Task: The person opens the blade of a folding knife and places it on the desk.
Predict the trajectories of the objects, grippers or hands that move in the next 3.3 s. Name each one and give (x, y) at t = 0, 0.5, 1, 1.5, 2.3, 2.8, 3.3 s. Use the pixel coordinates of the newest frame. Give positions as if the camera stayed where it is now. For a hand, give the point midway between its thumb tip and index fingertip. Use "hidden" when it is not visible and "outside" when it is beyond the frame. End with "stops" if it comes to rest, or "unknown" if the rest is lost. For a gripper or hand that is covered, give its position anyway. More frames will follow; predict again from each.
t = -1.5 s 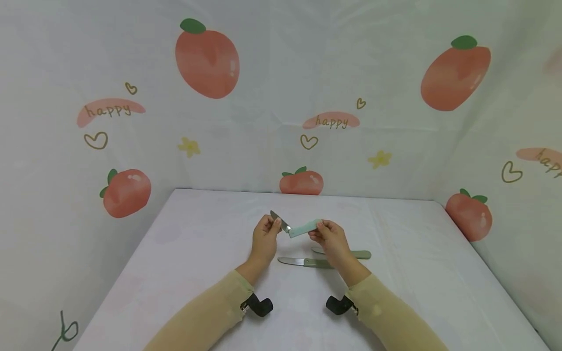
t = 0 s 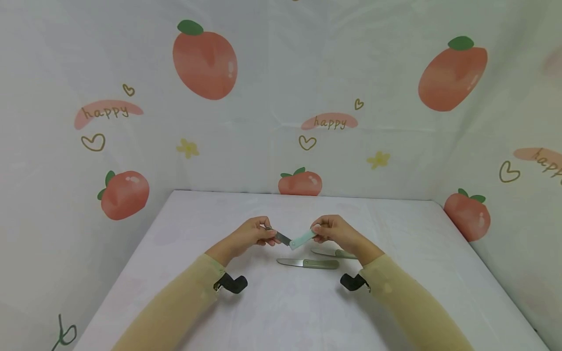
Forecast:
mint-green folding knife: (294, 243) (291, 222) (288, 217) (280, 233) (275, 246) stops
left hand: (271, 235) (267, 222) (263, 220) (256, 233) (249, 245) (245, 248) (244, 249)
right hand: (310, 232) (312, 215) (309, 214) (301, 235) (295, 247) stops

